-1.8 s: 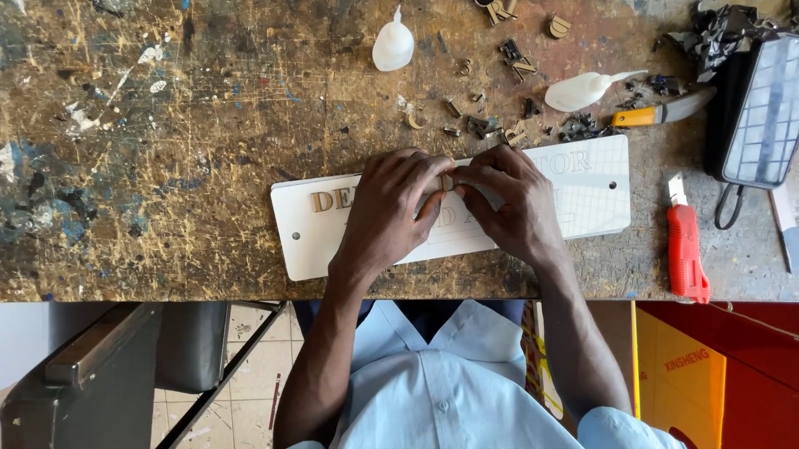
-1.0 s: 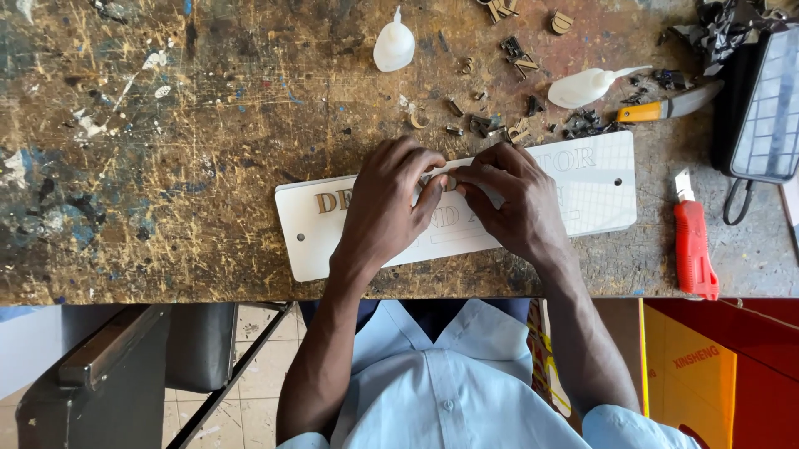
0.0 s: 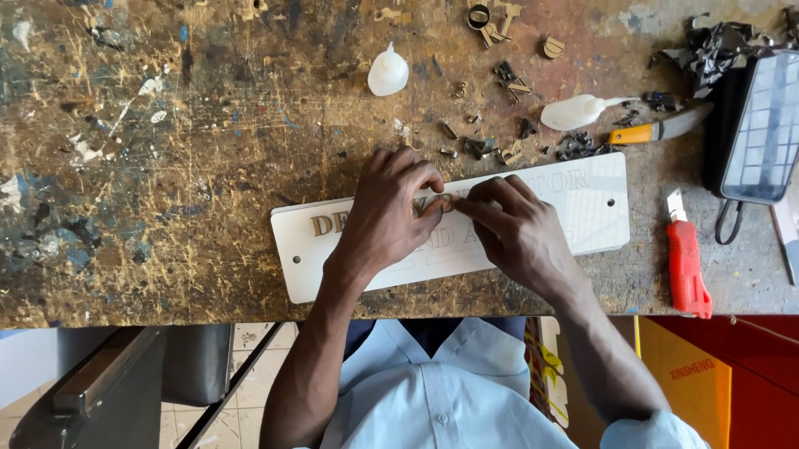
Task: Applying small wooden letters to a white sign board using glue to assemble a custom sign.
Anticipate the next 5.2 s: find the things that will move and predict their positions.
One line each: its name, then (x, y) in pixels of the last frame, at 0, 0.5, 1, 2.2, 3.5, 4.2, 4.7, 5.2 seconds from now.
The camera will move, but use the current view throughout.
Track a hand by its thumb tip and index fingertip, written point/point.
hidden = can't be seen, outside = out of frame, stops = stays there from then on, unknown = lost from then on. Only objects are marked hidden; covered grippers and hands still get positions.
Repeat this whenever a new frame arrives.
white sign board: (451, 228) (451, 228) (451, 228) (454, 225) (408, 234) (417, 233) stops
wooden letter D: (446, 203) (446, 202) (446, 204) hidden (407, 214) stops
left hand: (439, 205)/(436, 196) (438, 205)/(440, 196) (438, 206)/(441, 194) (441, 207)/(442, 181) (408, 270)/(395, 190) (437, 184)/(443, 157) (456, 142)/(463, 125) (454, 132)/(463, 105)
right hand: (476, 210)/(455, 208) (481, 223)/(450, 213) (475, 223)/(454, 200) (461, 286)/(445, 184) (439, 268)/(448, 180) (540, 195)/(539, 174) (558, 121)/(583, 111) (566, 125)/(588, 76)

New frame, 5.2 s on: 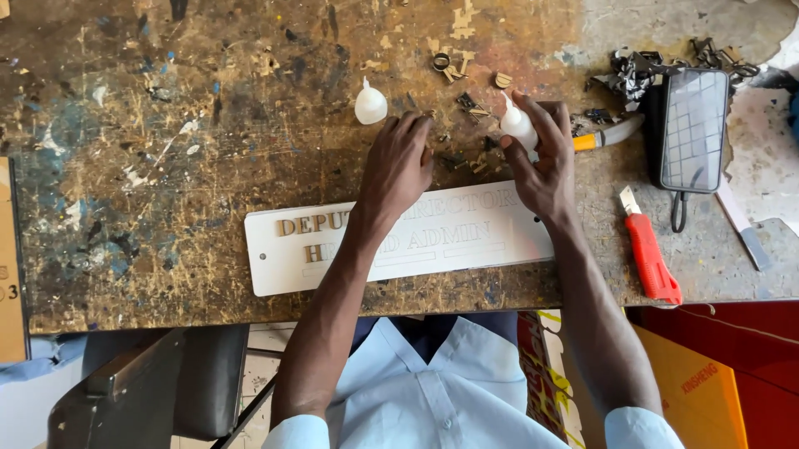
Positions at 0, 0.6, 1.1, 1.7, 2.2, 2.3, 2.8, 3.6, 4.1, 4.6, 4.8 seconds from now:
glue bottle with long nozzle: (518, 127) (547, 148) (550, 162) (479, 201) (475, 201) (475, 202) (474, 202) (475, 206) (474, 204) (503, 186) (520, 161)
wooden letter I: hidden (387, 206) (426, 198) (386, 212) (391, 215) (391, 215) (391, 216) (391, 215) (390, 216) (392, 210) (396, 209)
left hand: (427, 151)/(431, 128) (384, 209)/(387, 196) (421, 209)/(429, 191) (387, 227)/(387, 198) (390, 229)/(392, 200) (391, 229)/(393, 200) (391, 228)/(392, 201) (390, 228)/(392, 202) (391, 228)/(392, 201) (390, 226)/(394, 194) (393, 225)/(399, 192)
right hand: (510, 134)/(520, 96) (548, 149)/(556, 136) (551, 165)/(556, 151) (469, 205)/(480, 190) (463, 207)/(476, 193) (462, 207)/(476, 193) (460, 207)/(474, 195) (463, 210)/(474, 200) (460, 209)/(472, 197) (487, 195)/(516, 181) (506, 174)/(523, 157)

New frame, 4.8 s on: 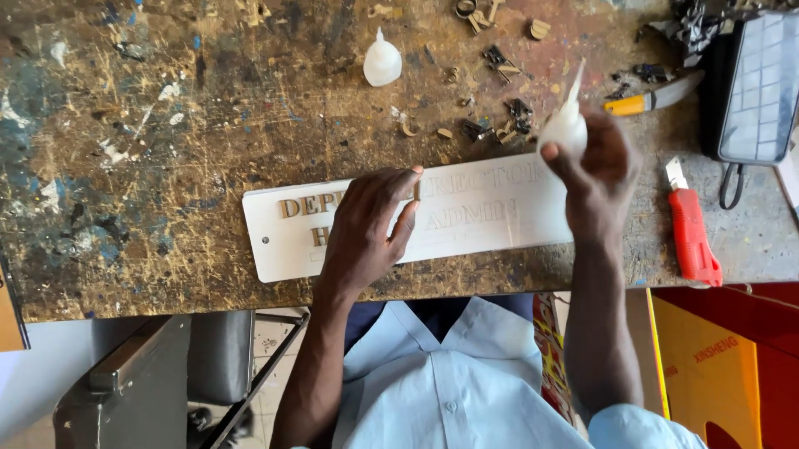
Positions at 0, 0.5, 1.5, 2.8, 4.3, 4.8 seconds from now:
glue bottle with long nozzle: (563, 131) (558, 83) stops
wooden letter I: (417, 188) (414, 188) (428, 201) (422, 187) stops
left hand: (413, 206)/(422, 170) (415, 206)/(414, 168) (430, 211)/(425, 171) (421, 201)/(420, 176) stops
right hand: (548, 147)/(566, 125) (583, 112)/(618, 92) (439, 214)/(434, 199) (430, 194)/(425, 177) (432, 188)/(430, 180) (429, 187)/(431, 184)

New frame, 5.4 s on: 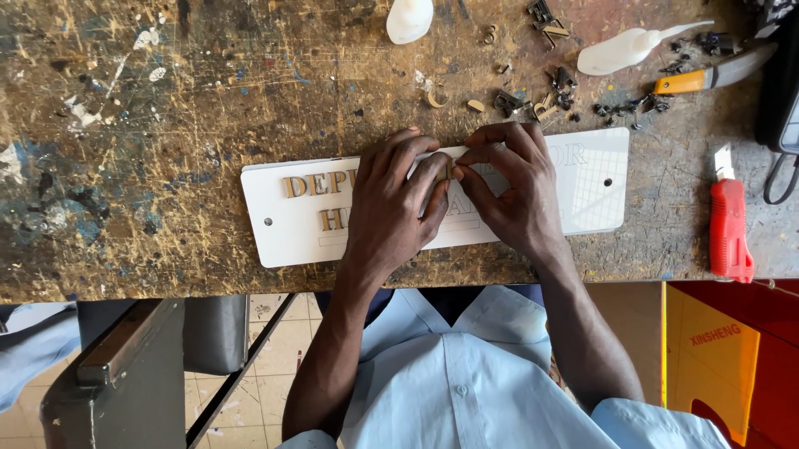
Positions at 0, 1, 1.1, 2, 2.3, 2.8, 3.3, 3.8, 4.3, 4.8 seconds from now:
left hand: (444, 179)/(448, 159) (445, 182)/(447, 159) (444, 183)/(447, 155) (445, 182)/(449, 166) (438, 170)/(445, 159) (445, 156)/(444, 156) stops

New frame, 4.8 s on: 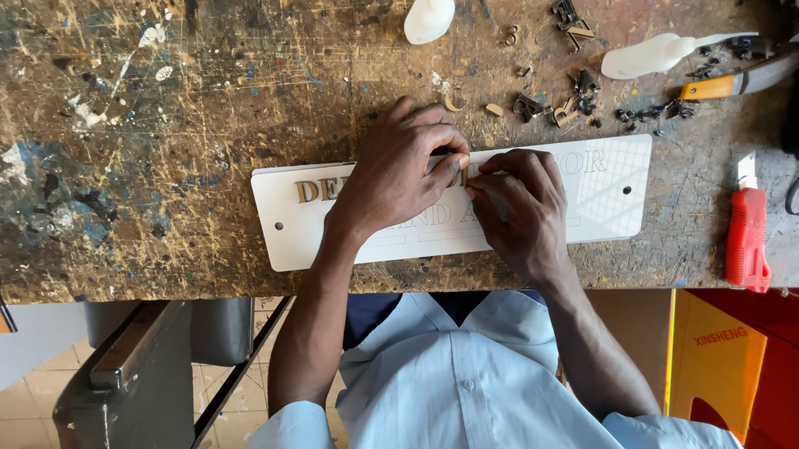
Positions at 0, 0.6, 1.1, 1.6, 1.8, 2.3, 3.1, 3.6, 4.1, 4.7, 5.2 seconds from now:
right hand: (474, 181)/(473, 184) (472, 180)/(472, 184) (473, 180)/(472, 184) (474, 182)/(472, 184) (475, 181)/(472, 185) (477, 181)/(475, 184) (490, 188)/(477, 189) (487, 190)/(472, 192) (483, 195)/(469, 194) (484, 198)/(470, 197) (515, 183)/(501, 171)

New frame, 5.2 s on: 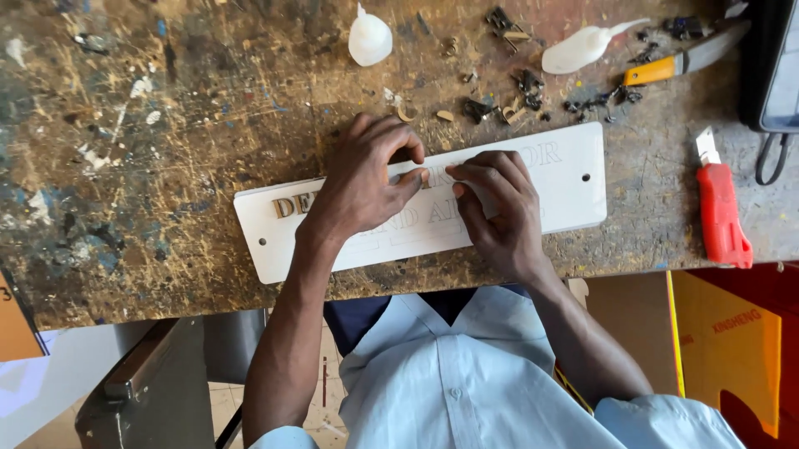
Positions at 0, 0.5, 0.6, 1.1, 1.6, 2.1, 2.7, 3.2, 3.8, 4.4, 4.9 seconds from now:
wooden letter R: (513, 112) (513, 112) (513, 112) (513, 112) (513, 112) (513, 112) (513, 112) (513, 112) (497, 146) (481, 183) (433, 196)
left hand: (416, 178)/(415, 167) (419, 179)/(416, 172) (420, 178)/(417, 173) (421, 176)/(418, 174) (420, 177)/(419, 176) (421, 173)/(420, 175) (398, 155)/(401, 146) (416, 129)/(399, 106) (391, 180)/(388, 153) (473, 212)/(480, 189) (426, 224)/(427, 199)
right hand: (464, 182)/(448, 172) (456, 195)/(425, 193) (455, 193)/(423, 191) (454, 196)/(425, 192) (456, 196)/(425, 192) (458, 196)/(425, 187) (486, 179)/(478, 166) (521, 189)/(514, 177) (471, 117)/(473, 102) (495, 183)/(470, 177) (605, 75)/(663, 34)

